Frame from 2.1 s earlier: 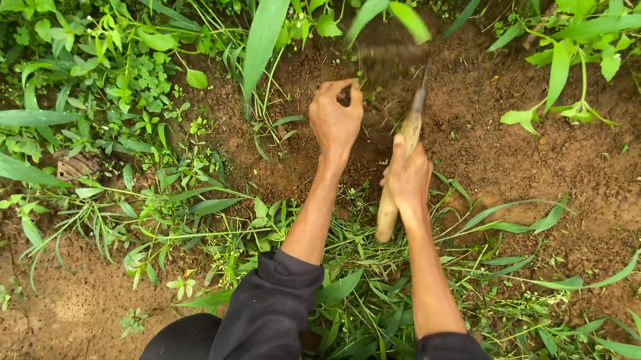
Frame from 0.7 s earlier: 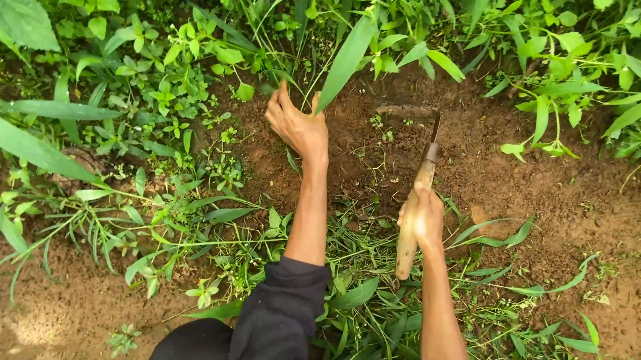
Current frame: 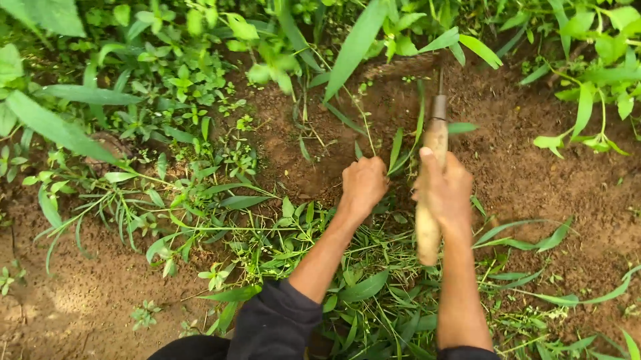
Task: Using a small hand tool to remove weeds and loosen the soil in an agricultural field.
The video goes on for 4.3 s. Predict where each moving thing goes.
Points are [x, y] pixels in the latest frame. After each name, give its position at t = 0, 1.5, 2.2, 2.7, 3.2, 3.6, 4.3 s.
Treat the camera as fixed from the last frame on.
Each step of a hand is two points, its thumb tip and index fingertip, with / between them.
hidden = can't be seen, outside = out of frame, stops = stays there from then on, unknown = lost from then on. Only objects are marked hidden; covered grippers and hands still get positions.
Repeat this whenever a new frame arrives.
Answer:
small hand hoe with wooden handle: [437, 135] [406, 107] [433, 88] [376, 117] [378, 163] [435, 137] [395, 107]
handful of grassy weeds: [376, 150] [378, 246] hidden hidden hidden hidden hidden
clump of thin leafy weeds: hidden hidden hidden hidden hidden [324, 74] [331, 95]
left hand: [383, 182]/[379, 184] [382, 259]/[364, 243] [345, 138]/[336, 138] [364, 104]/[356, 93] [351, 90]/[334, 60] [356, 97]/[340, 94] [344, 122]/[346, 119]
right hand: [429, 150]/[420, 163] [400, 116]/[400, 126] [424, 95]/[408, 105] [366, 129]/[365, 143] [371, 176]/[366, 190] [425, 149]/[414, 155] [394, 109]/[386, 121]

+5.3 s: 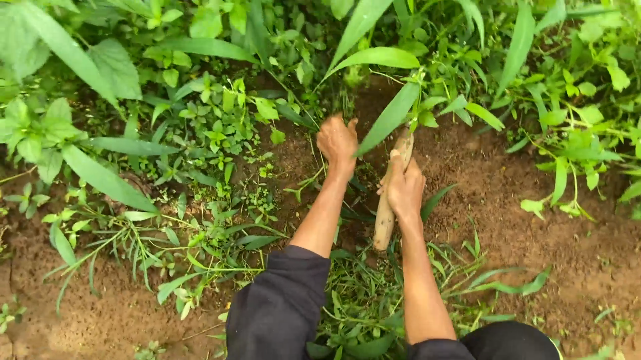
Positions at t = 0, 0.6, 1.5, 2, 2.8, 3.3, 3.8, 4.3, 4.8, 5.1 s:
small hand hoe with wooden handle: [403, 150] [385, 150] [375, 171] [387, 185] [394, 209] [419, 196] [377, 223] [389, 255] [362, 155] [359, 176]
clump of thin leafy weeds: [340, 108] [330, 124] [339, 129] [327, 132] [336, 145] [347, 151] [349, 173] hidden hidden hidden
left hand: [350, 122]/[342, 120] [343, 142]/[345, 137] [340, 142]/[335, 139] [331, 145]/[303, 133] [334, 147]/[322, 137] [348, 163]/[342, 155] [333, 148]/[310, 144] [330, 157]/[317, 150] [317, 170]/[319, 169] [308, 168]/[307, 165]
right hand: [400, 157]/[392, 164] [379, 159]/[382, 169] [368, 181]/[369, 190] [381, 193]/[376, 203] [386, 221]/[385, 228] [412, 206]/[401, 213] [371, 231]/[367, 238] [386, 265]/[378, 273] [358, 155]/[355, 167] [354, 188]/[355, 197]

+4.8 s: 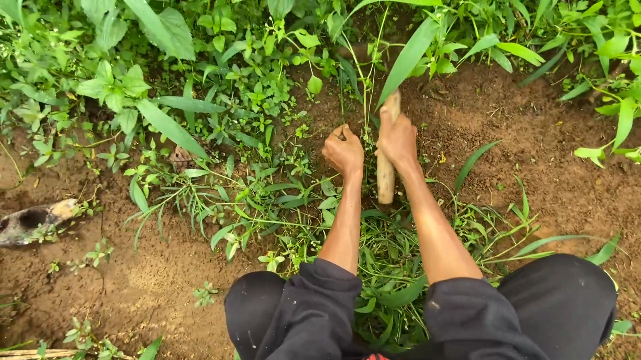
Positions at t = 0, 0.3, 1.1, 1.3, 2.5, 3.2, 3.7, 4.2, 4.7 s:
small hand hoe with wooden handle: [391, 110] [388, 133] [413, 175] [431, 130] [445, 130] [385, 165] [381, 161] [361, 163] [396, 162]
short muddy stick: hidden hidden hidden hidden hidden [327, 113] [355, 129] [334, 129] [315, 129]
tall grass stalk with long leaves: hidden hidden [361, 71] [361, 71] [361, 71] [361, 71] [361, 71] [361, 71] [379, 101]
left hand: [346, 130]/[348, 129] [337, 128]/[336, 126] [338, 120]/[337, 115] [361, 122]/[354, 120] [376, 121]/[375, 121] [332, 145]/[328, 138] [343, 148]/[348, 138] [343, 132]/[343, 141] [304, 137]/[307, 146]
right hand: [386, 109]/[383, 123] [382, 144]/[385, 155] [409, 187]/[406, 195] [423, 139]/[414, 146] [438, 142]/[427, 156] [382, 173]/[372, 184] [381, 167]/[371, 180] [366, 173]/[353, 190] [394, 175]/[384, 184]

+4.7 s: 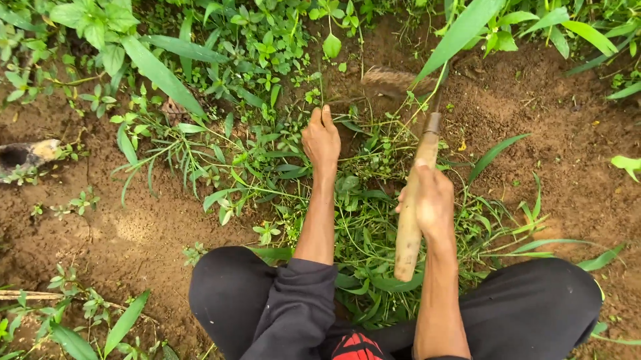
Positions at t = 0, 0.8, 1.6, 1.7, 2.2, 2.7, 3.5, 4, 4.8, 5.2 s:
small hand hoe with wooden handle: [427, 150] [409, 157] [416, 153] [415, 151] [419, 155] [403, 159] [408, 162] [408, 159] [380, 160] [411, 160]
short muddy stick: [339, 102] [356, 115] [396, 105] [399, 105] [397, 105] hidden hidden [364, 102] [304, 106] [375, 106]
tall grass stalk with long leaves: [437, 80] [440, 84] [440, 78] [431, 62] [434, 58] [385, 63] [394, 125] [333, 247] [308, 253] [300, 258]
left hand: [326, 110]/[327, 120] [350, 122]/[363, 129] [386, 114]/[389, 118] [390, 113]/[394, 116] [384, 116]/[389, 118] [387, 111]/[390, 113] [376, 110]/[380, 112] [361, 112]/[366, 110] [306, 114]/[315, 112] [369, 117]/[371, 120]
right hand: [423, 165]/[409, 172] [408, 169]/[395, 180] [417, 167]/[402, 178] [415, 166]/[400, 176] [419, 168]/[403, 179] [409, 174]/[390, 186] [408, 178]/[395, 189] [408, 176]/[395, 185] [382, 174]/[367, 182] [414, 173]/[394, 181]

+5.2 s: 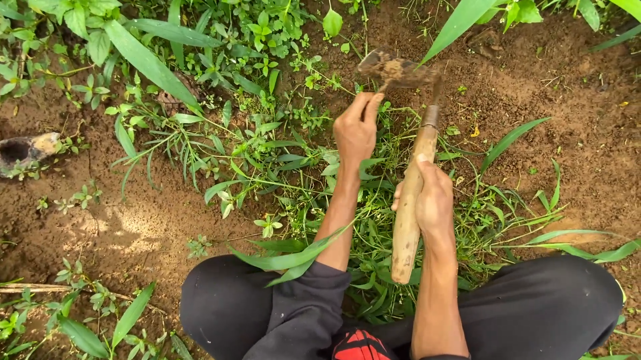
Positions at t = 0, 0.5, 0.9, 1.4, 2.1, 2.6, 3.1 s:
small hand hoe with wooden handle: [425, 145] [405, 144] [439, 145] [462, 138] [488, 176] [452, 180] [481, 196]
short muddy stick: [384, 86] [360, 89] [293, 82] [375, 64] [417, 70] [419, 126] [409, 115]
tall grass stalk with long leaves: [306, 256] [311, 254] [300, 253] [299, 267] [314, 247] [333, 249] [334, 254]
left hand: [377, 98]/[379, 102] [355, 96]/[357, 94] [296, 91]/[300, 91] [363, 82]/[376, 85] [398, 79]/[408, 87] [406, 129]/[409, 135] [395, 119]/[398, 129]
right hand: [427, 160]/[405, 169] [411, 161]/[393, 174] [438, 162]/[418, 169] [454, 168]/[435, 169] [507, 172]/[506, 175] [461, 175]/[461, 182] [481, 185]/[484, 197]

